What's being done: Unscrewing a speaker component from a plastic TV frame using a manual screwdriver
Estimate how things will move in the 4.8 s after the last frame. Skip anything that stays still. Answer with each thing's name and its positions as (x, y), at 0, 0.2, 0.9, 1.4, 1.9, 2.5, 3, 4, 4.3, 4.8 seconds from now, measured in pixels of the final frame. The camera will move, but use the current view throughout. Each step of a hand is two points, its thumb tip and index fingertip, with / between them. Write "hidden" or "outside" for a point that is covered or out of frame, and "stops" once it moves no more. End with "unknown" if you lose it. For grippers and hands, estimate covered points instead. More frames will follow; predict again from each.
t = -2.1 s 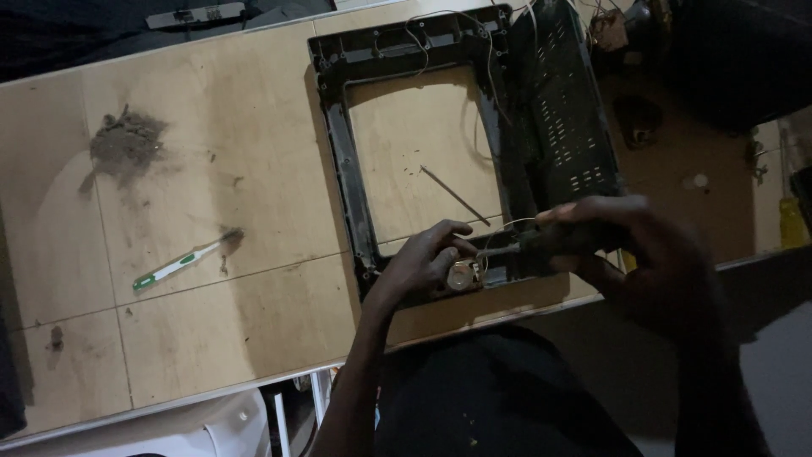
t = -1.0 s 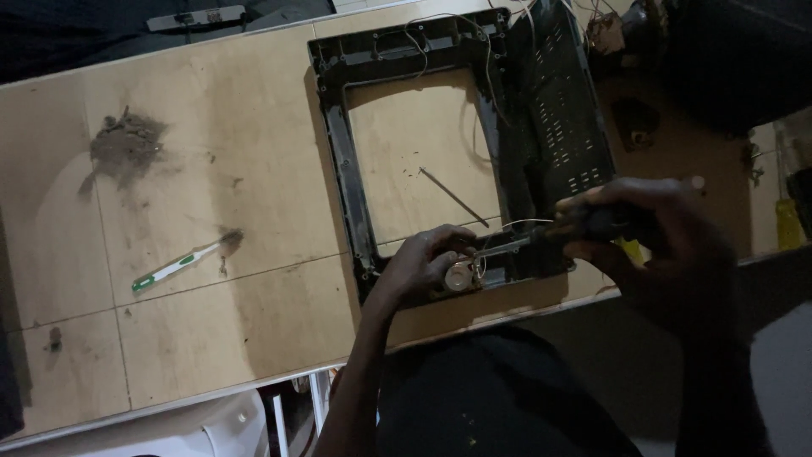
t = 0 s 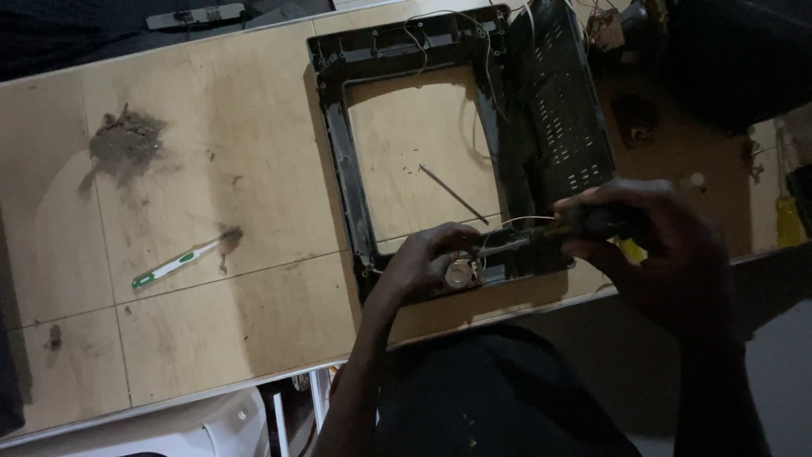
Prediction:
black-handled screwdriver: (571, 227) (572, 226) (572, 226) (571, 222) (572, 220) (573, 221) (574, 220) (563, 232) (559, 229) (530, 242)
left hand: (449, 260)/(479, 235) (448, 261)/(480, 235) (451, 258)/(480, 235) (453, 258)/(480, 237) (446, 264)/(482, 240) (446, 262)/(480, 239) (444, 265)/(481, 239) (445, 264)/(482, 240) (474, 260)/(489, 234) (484, 267)/(497, 239)
right hand: (568, 251)/(590, 197) (569, 251)/(592, 198) (573, 247)/(595, 195) (572, 245)/(595, 190) (570, 244)/(597, 189) (575, 246)/(599, 190) (575, 241)/(603, 187) (540, 250)/(581, 203) (497, 225)/(562, 235) (516, 274)/(486, 204)

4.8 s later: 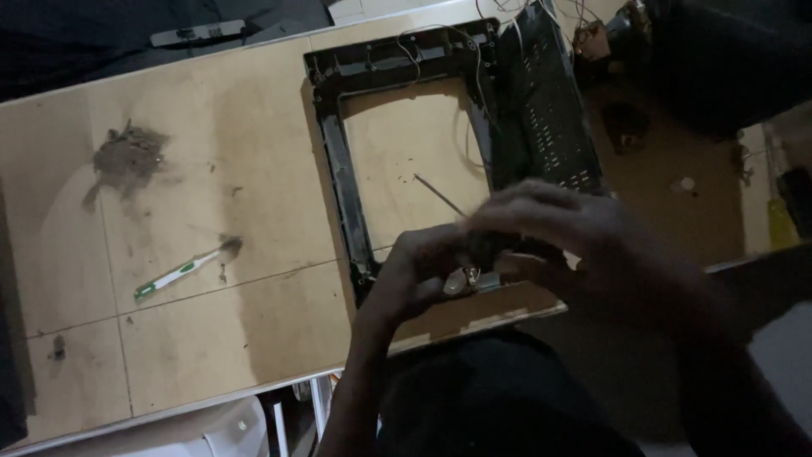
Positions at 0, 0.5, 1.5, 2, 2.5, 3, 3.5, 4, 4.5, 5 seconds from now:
black-handled screwdriver: (514, 249) (520, 246) (534, 257) (540, 270) (539, 265) (543, 266) (553, 262) (549, 271) (539, 284) (532, 281)
left hand: (473, 274)/(486, 247) (481, 270)/(512, 239) (487, 272)/(509, 251) (503, 286)/(512, 261) (488, 287)/(516, 259) (493, 284)/(528, 247) (500, 285)/(520, 257) (523, 283)/(530, 264) (519, 289)/(512, 276) (494, 282)/(502, 260)
right hand: (503, 280)/(470, 212) (503, 280)/(506, 212) (507, 282)/(508, 242) (511, 292)/(509, 260) (519, 286)/(516, 256) (503, 289)/(514, 259) (519, 295)/(526, 263) (533, 295)/(527, 270) (519, 305)/(509, 268) (528, 311)/(509, 266)

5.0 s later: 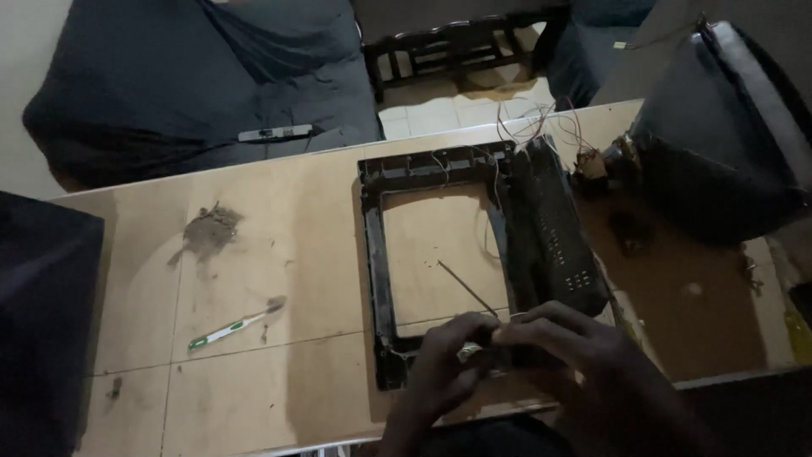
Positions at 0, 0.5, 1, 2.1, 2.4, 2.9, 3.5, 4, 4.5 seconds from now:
black-handled screwdriver: (523, 355) (511, 371) (510, 362) (534, 341) (527, 348) (520, 350) (525, 348) (626, 352) (620, 289)
left hand: (495, 357)/(502, 337) (495, 364)/(501, 349) (486, 366)/(503, 349) (467, 390)/(468, 332) (460, 385)/(466, 331) (461, 388)/(467, 333) (461, 384)/(466, 336) (462, 386)/(471, 336) (443, 381)/(468, 332)
right hand: (520, 383)/(503, 340) (499, 393)/(486, 363) (526, 372)/(496, 346) (542, 362)/(522, 316) (523, 369)/(515, 352) (533, 376)/(503, 346) (496, 349)/(538, 336) (699, 338)/(690, 327) (584, 277)/(593, 292)

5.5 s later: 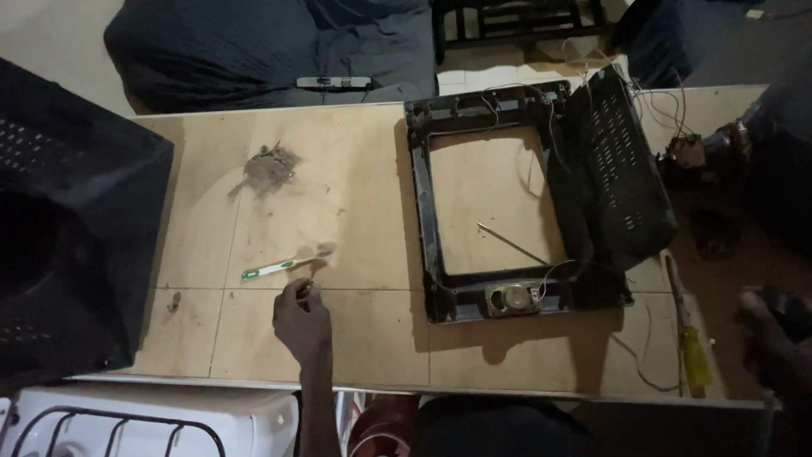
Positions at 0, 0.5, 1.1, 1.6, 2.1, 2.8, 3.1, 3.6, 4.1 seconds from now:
black-handled screwdriver: (780, 317) (784, 348) (790, 333) (764, 343) (704, 361) (720, 361) (727, 361) (730, 355) (617, 322)
left hand: (311, 290)/(307, 279) (308, 280)/(307, 282) (366, 311)/(354, 304) (479, 319)/(488, 310) (486, 316)/(493, 305) (487, 314)/(491, 301) (493, 309)/(492, 308) stops
right hand: (746, 292)/(746, 312) (744, 326)/(748, 315) (744, 307)/(749, 322) (718, 322)/(723, 330) (663, 347)/(662, 347) (679, 344)/(681, 352) (685, 344)/(685, 346) (703, 343)/(692, 327) (626, 352)/(630, 304)

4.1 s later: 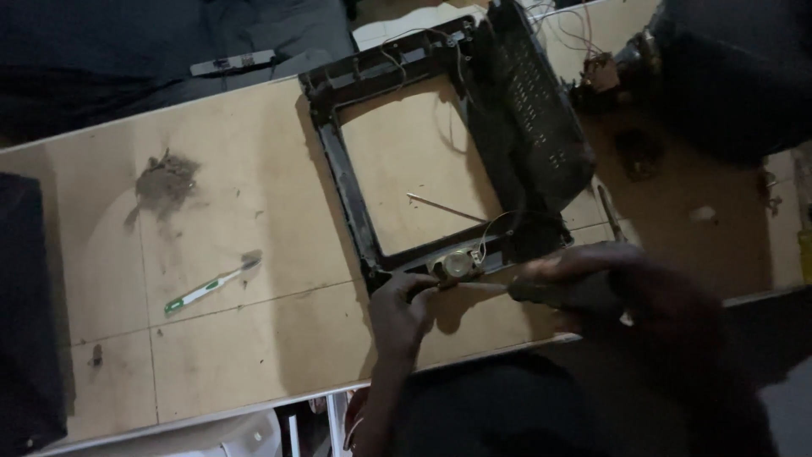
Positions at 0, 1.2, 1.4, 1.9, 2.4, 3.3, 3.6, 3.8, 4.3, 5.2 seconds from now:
black-handled screwdriver: (539, 291) (493, 268) (485, 270) (451, 272) (439, 278) (424, 283) (439, 265) (426, 277) (432, 272) (436, 279)
left hand: (430, 292)/(438, 283) (430, 290)/(436, 282) (432, 290)/(436, 283) (437, 301)/(435, 286) (426, 308)/(439, 270) (429, 297)/(446, 268) (440, 289)/(431, 270) (414, 296)/(436, 262) (442, 298)/(437, 262) (426, 305)/(432, 274)
right hand: (553, 320)/(549, 270) (488, 287)/(483, 248) (472, 291)/(482, 246) (394, 280)/(460, 263) (423, 303)/(426, 274) (418, 318)/(404, 266) (385, 295)/(447, 257) (421, 296)/(416, 268) (392, 291)/(447, 268) (396, 295)/(452, 281)

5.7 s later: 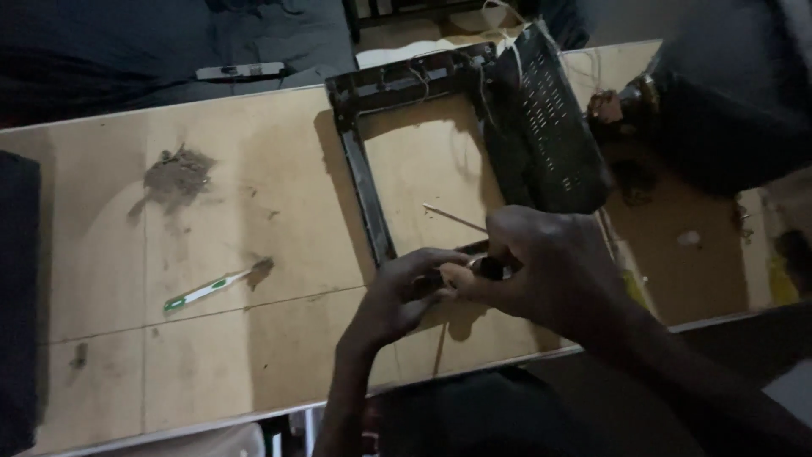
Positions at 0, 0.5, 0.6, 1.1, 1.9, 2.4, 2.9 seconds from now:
black-handled screwdriver: (488, 268) (493, 277) (502, 293) (499, 290) (502, 286) (496, 296) (496, 306)
left hand: (452, 295)/(469, 261) (446, 310)/(435, 245) (445, 321)/(431, 257) (444, 307)/(429, 259) stops
right hand: (455, 270)/(508, 264) (461, 295)/(449, 260) (485, 322)/(464, 293) (472, 297)/(517, 291) (472, 292)/(515, 275) (483, 320)/(486, 287) (483, 311)/(460, 305)

